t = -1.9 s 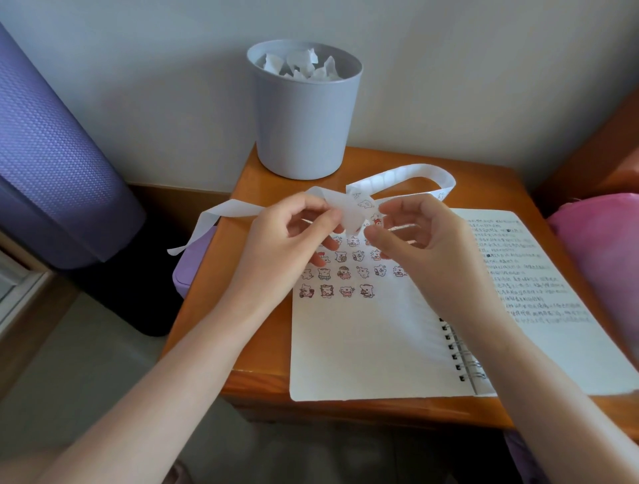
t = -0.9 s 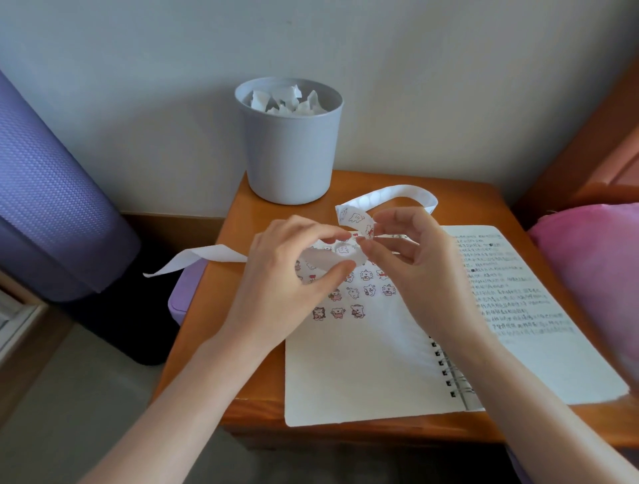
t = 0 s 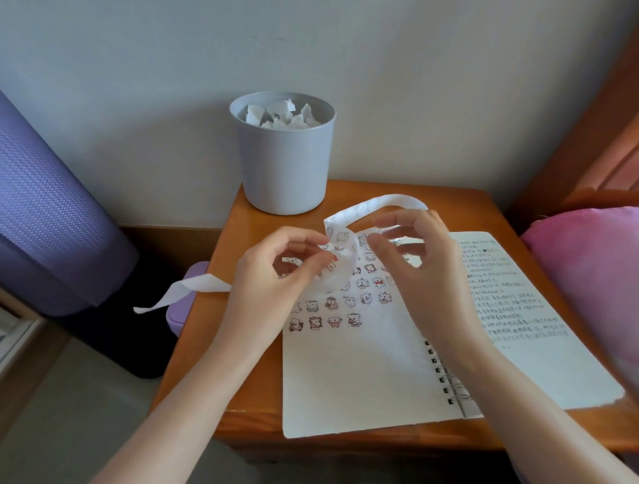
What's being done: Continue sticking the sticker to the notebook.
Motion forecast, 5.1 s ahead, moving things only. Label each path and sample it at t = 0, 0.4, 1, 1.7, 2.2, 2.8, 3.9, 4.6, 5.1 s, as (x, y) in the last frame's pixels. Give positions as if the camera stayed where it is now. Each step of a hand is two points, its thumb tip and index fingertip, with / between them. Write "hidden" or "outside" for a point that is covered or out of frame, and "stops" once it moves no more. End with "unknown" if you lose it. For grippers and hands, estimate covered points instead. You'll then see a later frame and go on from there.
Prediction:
long white sticker tape strip: (341, 245) (336, 252) (338, 245) (334, 245) (333, 246) (334, 247) (327, 247) (332, 258) (333, 259)
cartoon sticker with red heart: hidden hidden (333, 258) (335, 256) (336, 257) (336, 259) (334, 267) (351, 272) (373, 314)
left hand: (333, 255)/(331, 240) (329, 251)/(330, 241) (335, 265)/(326, 255) (338, 263)/(335, 250) (337, 262)/(338, 247) (337, 260)/(338, 250) (330, 247)/(344, 261) (320, 246)/(328, 251) (320, 248)/(328, 248)
right hand: (370, 234)/(371, 226) (340, 260)/(345, 254) (346, 253)/(346, 244) (343, 255)/(344, 250) (341, 254)/(342, 249) (340, 255)/(342, 251) (343, 262)/(343, 260) (348, 268)/(356, 270) (365, 306)/(369, 309)

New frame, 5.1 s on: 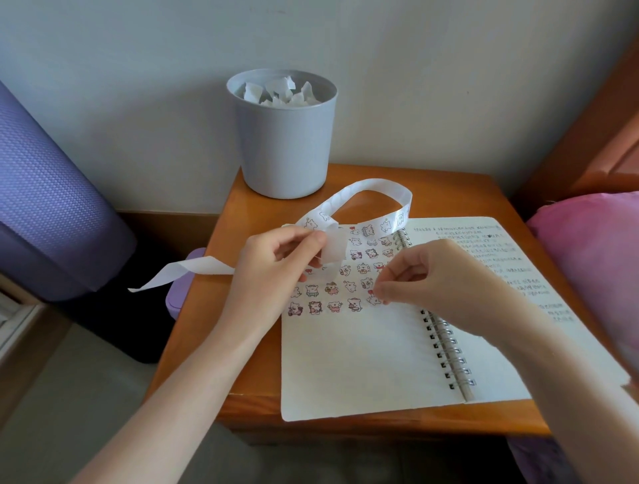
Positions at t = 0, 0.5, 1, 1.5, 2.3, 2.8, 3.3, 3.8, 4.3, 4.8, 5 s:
long white sticker tape strip: (333, 242) (334, 242) (333, 242) (335, 242) (337, 232) (345, 225) (343, 226) (343, 226) (343, 232) (341, 238) (341, 239)
small cartoon animal sticker: hidden hidden hidden hidden hidden (346, 244) (344, 245) (344, 248) (343, 256) (393, 289) (395, 298)
left hand: (321, 231)/(329, 232) (322, 230)/(328, 231) (321, 230)/(329, 231) (321, 231)/(329, 232) (321, 221)/(334, 225) (336, 233)/(347, 236) (332, 231)/(342, 236) (335, 234)/(347, 237) (331, 235)/(341, 238) stops
right hand: (366, 291)/(371, 294) (368, 293)/(373, 297) (366, 296)/(373, 298) (363, 295)/(382, 281) (345, 247)/(354, 238) (351, 237)/(355, 237) (349, 241)/(348, 232) (349, 243)/(346, 233) (348, 251)/(351, 250) (387, 277)/(391, 283) (389, 286)/(393, 293)

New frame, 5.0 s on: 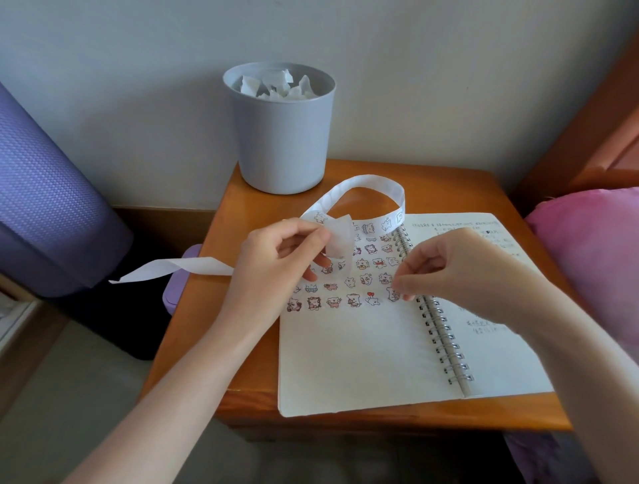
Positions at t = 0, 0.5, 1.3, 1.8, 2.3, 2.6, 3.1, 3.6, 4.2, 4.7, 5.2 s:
long white sticker tape strip: (339, 234) (339, 235) (340, 235) (339, 234) (339, 223) (340, 225) (345, 219) (337, 217) (338, 220) (329, 222) (332, 227)
small cartoon animal sticker: hidden hidden hidden hidden hidden hidden (342, 245) (338, 241) (338, 245) (307, 284) (293, 325)
left hand: (326, 230)/(336, 234) (325, 231)/(335, 235) (326, 232)/(336, 235) (325, 229)/(335, 232) (322, 220)/(335, 222) (324, 221)/(337, 225) (335, 233)/(343, 232) (328, 224)/(339, 227) (330, 229)/(340, 232) (316, 223)/(326, 226) (317, 225)/(327, 231)
right hand: (387, 281)/(391, 289) (387, 284)/(390, 292) (386, 289)/(391, 292) (391, 244)/(394, 246) (348, 246)/(353, 234) (346, 244)/(353, 242) (350, 231)/(357, 229) (339, 241)/(343, 233) (341, 244)/(344, 239) (310, 280)/(313, 281) (293, 312)/(292, 318)

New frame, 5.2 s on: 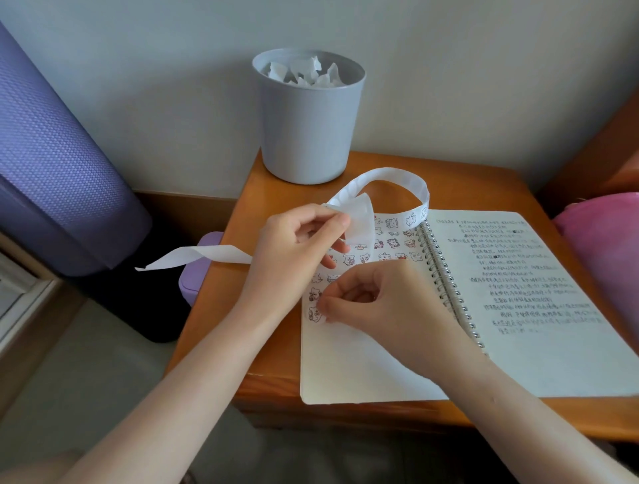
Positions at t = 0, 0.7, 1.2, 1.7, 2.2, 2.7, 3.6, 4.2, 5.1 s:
small cartoon animal sticker: hidden hidden hidden hidden (360, 234) (361, 233) (358, 245) (340, 312) (336, 316)
left hand: (344, 215)/(353, 222) (343, 216)/(353, 221) (343, 215)/(352, 220) (338, 206)/(350, 213) (339, 202)/(354, 221) (356, 218)/(364, 221) (352, 221)/(357, 228) stops
right hand: (316, 301)/(315, 307) (314, 305)/(315, 311) (318, 296)/(333, 289) (355, 241)/(361, 237) (365, 227)/(375, 216) (369, 230)/(366, 223) (363, 240)/(369, 236) (332, 299)/(336, 302) (330, 305)/(334, 306)

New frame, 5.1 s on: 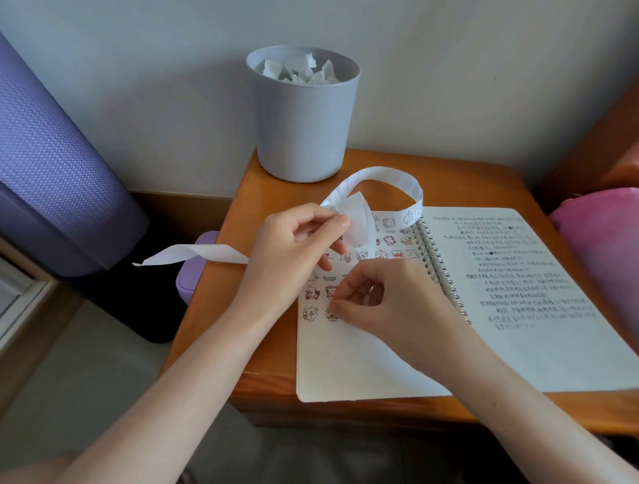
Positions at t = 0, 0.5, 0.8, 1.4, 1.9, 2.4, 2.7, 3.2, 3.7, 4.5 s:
long white sticker tape strip: (356, 217) (355, 214) (354, 210) (363, 205) (360, 206) (354, 208) (351, 208) (356, 214) (361, 216) (361, 216)
cartoon sticker with red scarf: hidden hidden hidden (362, 232) (361, 234) (361, 236) (359, 238) (358, 245) (359, 309) (355, 312)
left hand: (344, 218)/(350, 229) (346, 213)/(352, 222) (344, 210)/(354, 216) (354, 219)/(362, 222) (357, 220)/(366, 224) (357, 223)/(368, 228) (353, 221)/(363, 228) (346, 218)/(352, 228) stops
right hand: (326, 303)/(331, 304) (360, 245)/(366, 242) (359, 235)/(363, 231) (369, 225)/(372, 217) (366, 230)/(367, 227) (365, 230)/(367, 226) (364, 236)/(366, 231) (361, 239)/(364, 235) (351, 295)/(356, 302) (346, 299)/(354, 307)

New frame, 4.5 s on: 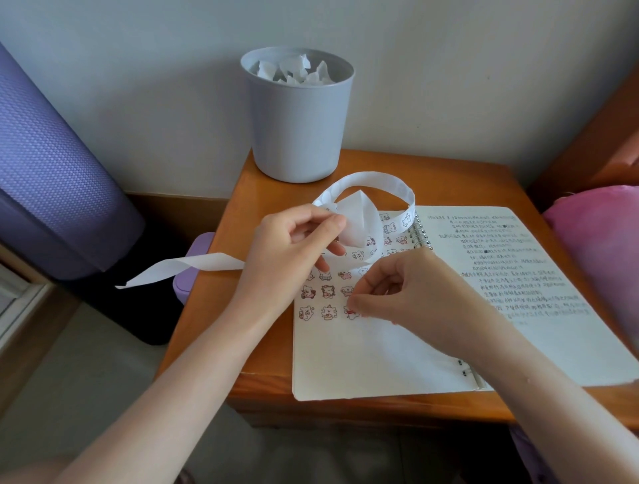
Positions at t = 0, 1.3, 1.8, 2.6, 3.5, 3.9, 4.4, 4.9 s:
small cartoon animal sticker: hidden hidden hidden (361, 233) (364, 245) (363, 254) (376, 304) (372, 308)
left hand: (341, 218)/(350, 225) (341, 218)/(349, 226) (339, 209)/(348, 216) (354, 220)/(361, 221) (357, 230)/(365, 236) (350, 227)/(358, 240) (347, 227)/(353, 238) (348, 226)/(354, 237)
right hand: (341, 299)/(349, 306) (344, 290)/(364, 284) (367, 233)/(378, 225) (366, 228)/(366, 222) (368, 241)/(369, 235) (370, 250)/(371, 248) (371, 294)/(375, 298) (371, 295)/(373, 299)

